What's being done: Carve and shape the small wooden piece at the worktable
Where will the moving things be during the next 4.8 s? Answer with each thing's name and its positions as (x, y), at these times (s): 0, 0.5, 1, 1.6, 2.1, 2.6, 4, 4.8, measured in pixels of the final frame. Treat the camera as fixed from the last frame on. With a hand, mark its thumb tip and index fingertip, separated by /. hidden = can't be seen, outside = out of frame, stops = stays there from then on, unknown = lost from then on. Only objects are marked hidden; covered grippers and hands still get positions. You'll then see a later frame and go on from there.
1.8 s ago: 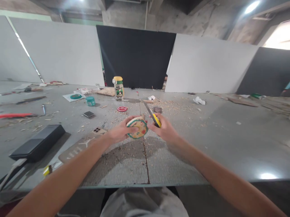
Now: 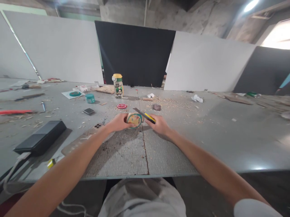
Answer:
round painted wooden piece with teal rim: (131, 121) (132, 121) (131, 120) (137, 118) (138, 118) (138, 120) (138, 126) (136, 123)

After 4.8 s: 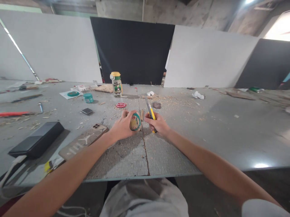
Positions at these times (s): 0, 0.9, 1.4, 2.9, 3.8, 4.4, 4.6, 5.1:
round painted wooden piece with teal rim: (135, 122) (137, 122) (135, 120) (130, 115) (132, 119) stops
yellow utility knife: (152, 113) (151, 114) (148, 117) (146, 121) (150, 115) (146, 123) (147, 121) (148, 120)
left hand: (138, 132)/(137, 113) (138, 132)/(139, 113) (141, 129)/(137, 114) (138, 123)/(132, 111) (138, 121)/(136, 116) (140, 126)/(134, 118) (140, 124)/(134, 118) (139, 123)/(133, 116)
right hand: (144, 119)/(147, 118) (143, 119)/(144, 118) (141, 122)/(142, 121) (142, 124)/(147, 125) (148, 116)/(149, 117) (142, 126)/(146, 126) (143, 125)/(147, 124) (145, 122)/(148, 122)

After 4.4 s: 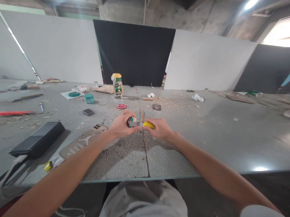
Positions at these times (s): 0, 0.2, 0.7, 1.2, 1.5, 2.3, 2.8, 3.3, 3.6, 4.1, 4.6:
yellow utility knife: (147, 124) (147, 123) (149, 121) (150, 119) (148, 124) (148, 122) (150, 120) (149, 122) (149, 123) (163, 108) (148, 120)
left hand: (141, 127)/(135, 119) (141, 125)/(135, 120) (140, 124)/(134, 118) (138, 121)/(133, 118) (140, 126)/(133, 118) (140, 124)/(134, 119) (134, 132)/(136, 120) unknown
right hand: (143, 127)/(147, 127) (143, 126)/(148, 125) (145, 124)/(149, 124) (146, 122)/(149, 122) (144, 127)/(148, 127) (144, 124)/(149, 124) (145, 122)/(151, 125) (146, 123)/(151, 127) (145, 125)/(150, 126) (159, 110)/(161, 113) (146, 123)/(146, 121)

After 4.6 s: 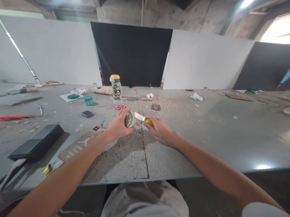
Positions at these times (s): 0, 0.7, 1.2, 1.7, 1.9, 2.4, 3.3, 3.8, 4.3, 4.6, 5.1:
round painted wooden piece with teal rim: (130, 119) (135, 123) (132, 122) (131, 122) (131, 122) (131, 122) (130, 121) (131, 122) (136, 123) (132, 121) (132, 121)
yellow utility knife: (147, 121) (146, 130) (166, 110) (143, 120) (141, 123) (142, 124) (145, 121) (142, 123) (153, 114) (150, 118) (143, 124)
left hand: (132, 127)/(132, 110) (139, 134)/(137, 116) (137, 129)/(133, 115) unknown
right hand: (144, 124)/(145, 122) (147, 133)/(146, 132) (160, 110)/(160, 111) (139, 121)/(139, 121) (138, 124)/(136, 122) (138, 124)/(138, 124) (141, 120)/(140, 119) (139, 123)/(138, 123) (150, 113)/(150, 114) (146, 117)/(146, 119) (139, 125)/(138, 123)

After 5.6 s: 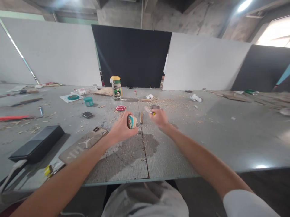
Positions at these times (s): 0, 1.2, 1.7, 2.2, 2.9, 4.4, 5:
round painted wooden piece with teal rim: (132, 122) (130, 120) (131, 121) (131, 122) (131, 122) (130, 126) (129, 127)
yellow utility knife: (153, 113) (161, 111) (142, 124) (143, 122) (142, 123) (140, 125) (157, 111)
right hand: (150, 114)/(150, 115) (157, 111)/(156, 110) (140, 124)/(138, 123) (142, 121)/(140, 120) (139, 122)/(138, 123) (137, 126)/(137, 125) (154, 112)/(153, 114)

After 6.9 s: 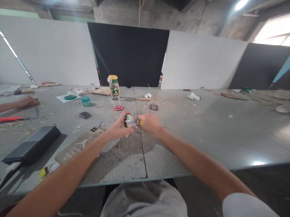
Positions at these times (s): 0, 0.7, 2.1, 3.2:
round painted wooden piece with teal rim: (129, 121) (129, 121) (132, 126) (128, 124)
yellow utility knife: (140, 122) (143, 121) (150, 111) (160, 117)
right hand: (139, 121)/(138, 123) (141, 122)/(142, 122) (148, 113)/(148, 115) (154, 113)/(155, 110)

